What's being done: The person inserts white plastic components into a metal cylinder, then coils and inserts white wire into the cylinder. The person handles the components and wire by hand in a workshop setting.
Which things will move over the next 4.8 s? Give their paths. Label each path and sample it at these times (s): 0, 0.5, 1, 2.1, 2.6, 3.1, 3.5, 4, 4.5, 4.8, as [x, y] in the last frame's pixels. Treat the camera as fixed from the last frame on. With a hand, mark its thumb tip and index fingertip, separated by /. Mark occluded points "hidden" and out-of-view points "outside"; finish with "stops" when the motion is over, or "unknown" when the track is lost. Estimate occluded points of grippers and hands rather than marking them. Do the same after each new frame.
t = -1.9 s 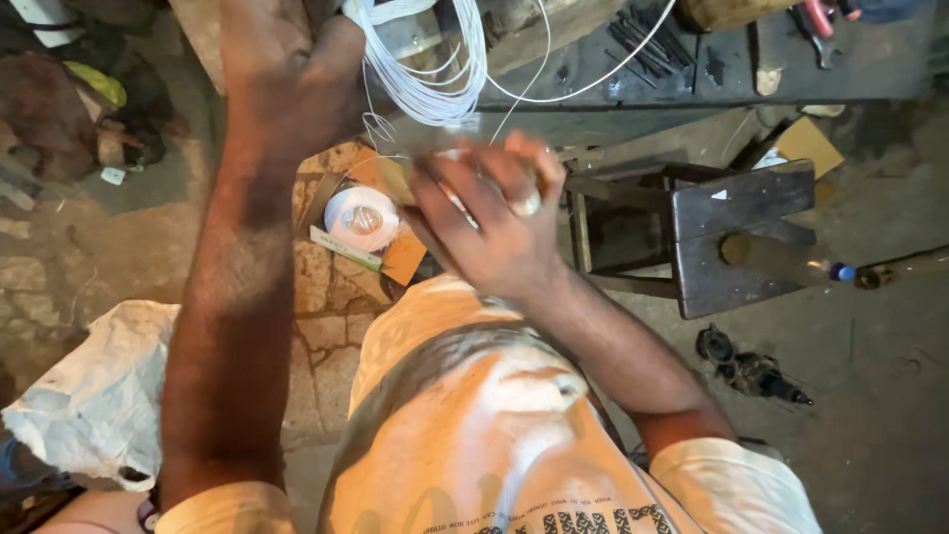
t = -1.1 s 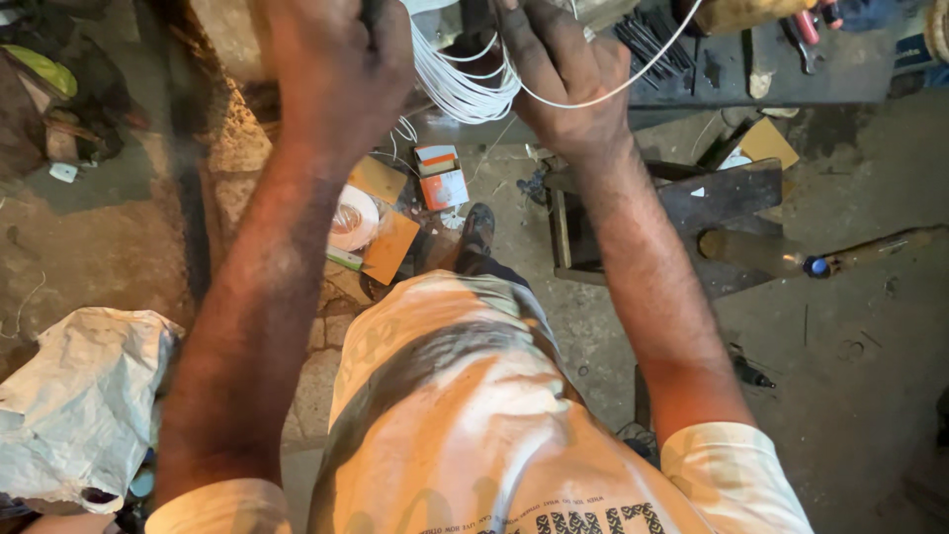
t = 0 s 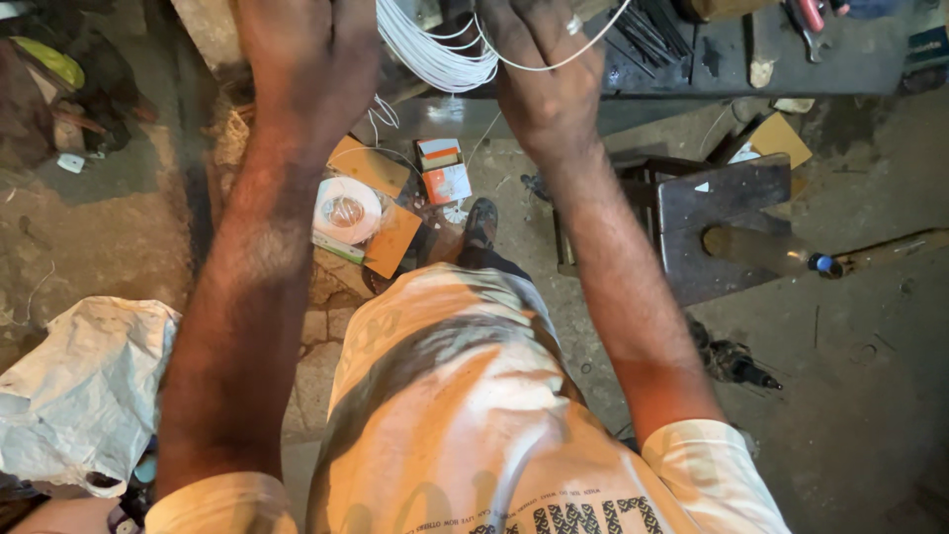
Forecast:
small white wire coil: [437, 44] [393, 31] [388, 4] [440, 33] [437, 24] [423, 5] outside outside [427, 3] outside
left hand: [355, 0]/[350, 14] outside/[317, 28] [325, 23]/[315, 44] [364, 60]/[403, 23] [392, 65]/[386, 8] [400, 72]/[381, 1] [415, 66]/outside [406, 77]/[380, 34] [388, 45]/[386, 31] [381, 17]/[390, 18]
right hand: [507, 33]/outside [419, 108]/[428, 32] [410, 66]/outside [503, 38]/outside [479, 48]/outside [510, 8]/outside [477, 160]/[484, 123] [478, 44]/[451, 8] [487, 50]/[453, 9] [488, 36]/outside

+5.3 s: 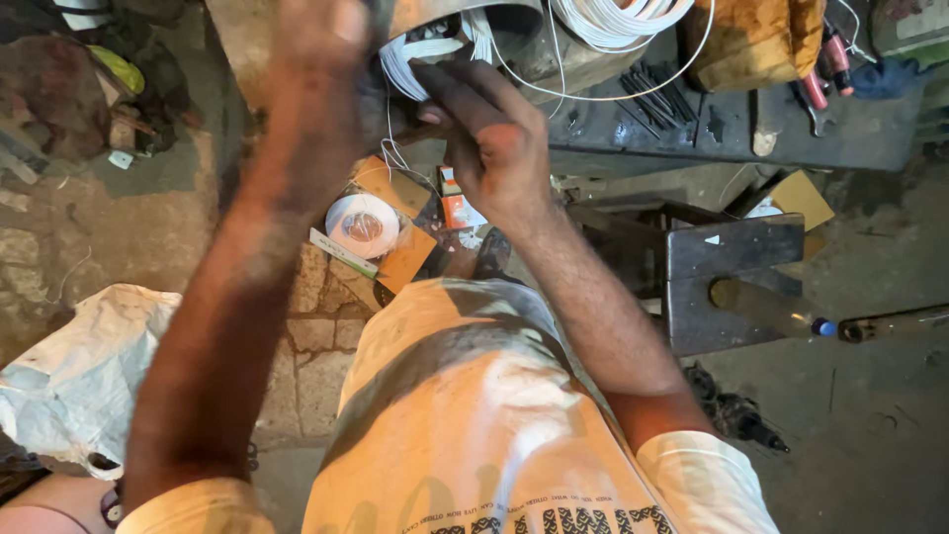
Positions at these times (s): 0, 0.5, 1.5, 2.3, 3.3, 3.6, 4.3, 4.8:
small white wire coil: [427, 56] [425, 60] [431, 49] [425, 39] [435, 32] [436, 27] [435, 45] [435, 45]
left hand: [341, 22]/[369, 12] [391, 83]/[378, 13] [386, 89]/[386, 65] [374, 113]/[369, 92] [411, 99]/[409, 48] [423, 83]/[409, 41] [401, 132]/[382, 72] [370, 141]/[344, 105]
right hand: [445, 108]/[423, 62] [452, 112]/[444, 63] [484, 82]/[460, 37] [428, 83]/[424, 44] [478, 79]/[458, 57] [485, 76]/[465, 47] [484, 128]/[503, 68] [468, 126]/[496, 58]

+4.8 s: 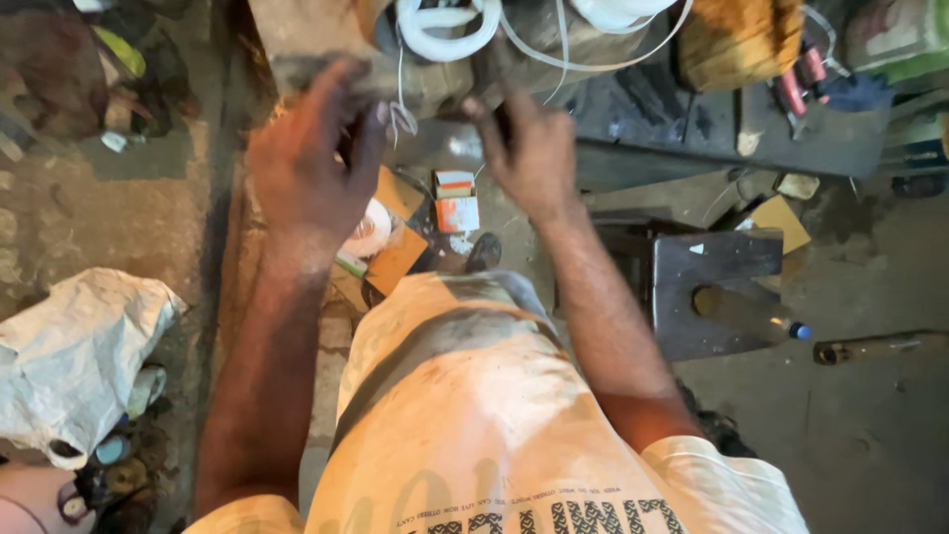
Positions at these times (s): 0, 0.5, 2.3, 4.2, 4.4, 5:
left hand: [379, 104]/[357, 64] [331, 118]/[316, 131] unknown
right hand: [471, 106]/[502, 42] [492, 151]/[500, 136] [551, 166]/[554, 157] [535, 190]/[543, 180] [543, 183]/[549, 174] [545, 179]/[550, 170]

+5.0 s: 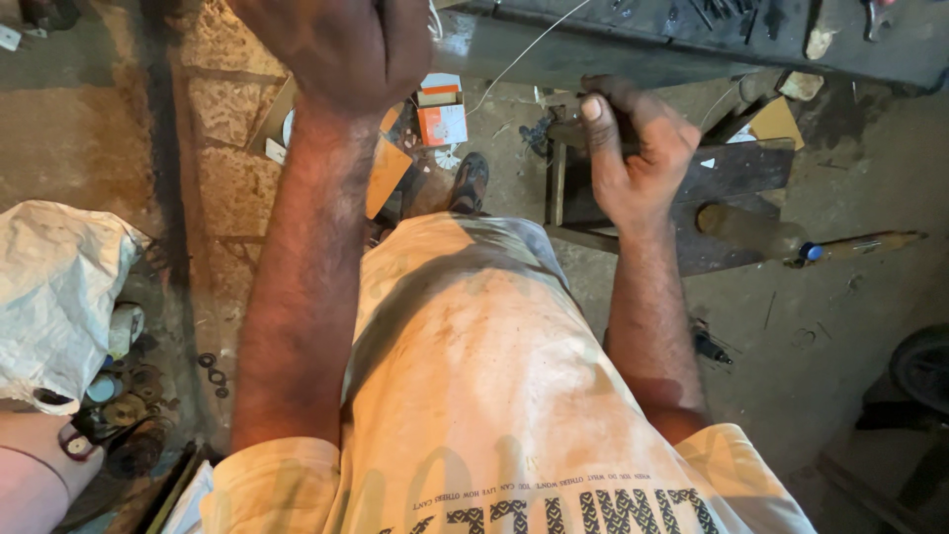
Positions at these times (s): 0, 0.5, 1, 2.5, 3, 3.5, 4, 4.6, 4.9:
thin black stick: hidden hidden hidden hidden hidden hidden [643, 86] [508, 230] [507, 211]
right hand: [592, 93]/[598, 81] [734, 45]/[752, 23] [723, 16]/[737, 5] [738, 4]/[758, 4] outside outside [659, 95]/[659, 81] [522, 239]/[514, 218] [651, 271]/[656, 260]

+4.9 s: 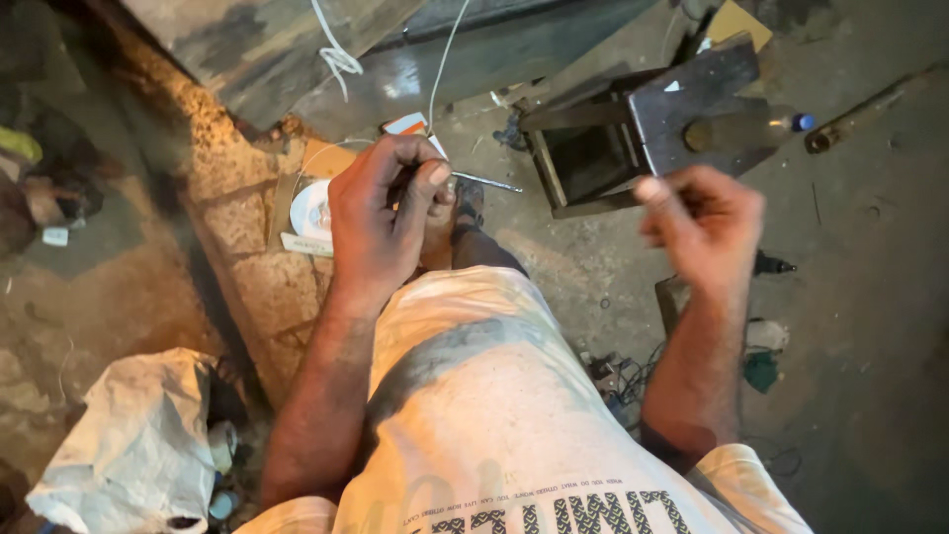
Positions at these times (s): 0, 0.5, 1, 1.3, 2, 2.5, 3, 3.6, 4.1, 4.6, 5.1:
thin black stick: [477, 179] [532, 148] [533, 116] [540, 116] [546, 127] [489, 137] [372, 199] [367, 173] [375, 170] [398, 170] [401, 172]
left hand: [445, 165]/[437, 166] [502, 138]/[486, 134] [521, 119]/[509, 114] [527, 116]/[512, 115] [525, 131]/[513, 138] [464, 146]/[453, 158] [343, 207]/[340, 215] [336, 185]/[332, 196] [352, 183]/[343, 188] [371, 182]/[364, 184] [376, 183]/[369, 186]
right hand: [634, 186]/[635, 176] [565, 192]/[581, 124] [559, 122]/[550, 96] [563, 109]/[552, 87] [564, 130]/[562, 108] [505, 99]/[489, 55] [390, 31]/outside [374, 57]/outside [400, 1]/outside [417, 6]/outside [412, 12]/outside

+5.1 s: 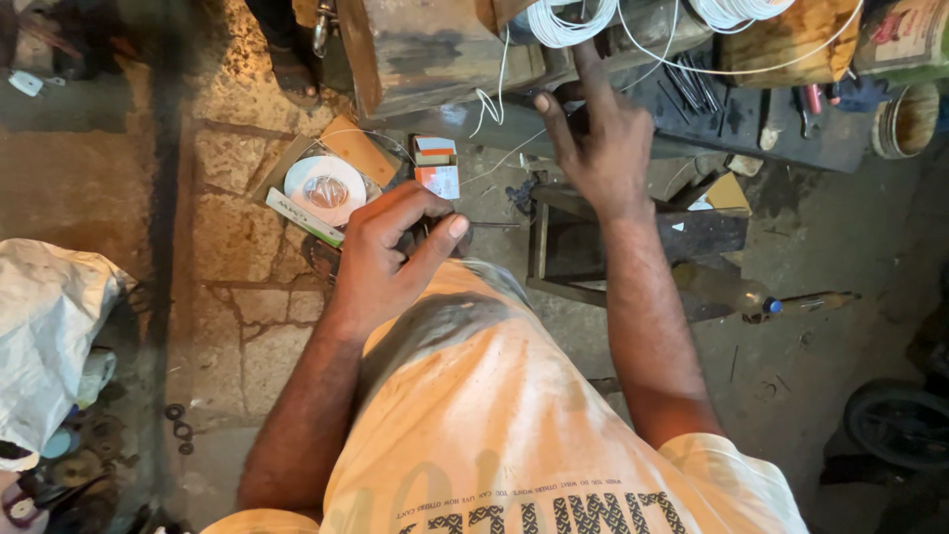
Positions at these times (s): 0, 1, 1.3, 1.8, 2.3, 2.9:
thin black stick: [483, 224] [492, 216] [494, 208] [548, 198] [566, 215] [582, 238]
left hand: [459, 224]/[448, 221] [468, 216]/[461, 211] [473, 212]/[469, 200] [537, 206]/[531, 189] [556, 212]/[546, 205] [574, 236]/[568, 225]
right hand: [543, 93]/[590, 28] [500, 123]/[535, 46] [528, 162]/[527, 120] [560, 212]/[564, 188] [582, 231]/[583, 211] [593, 245]/[593, 231]

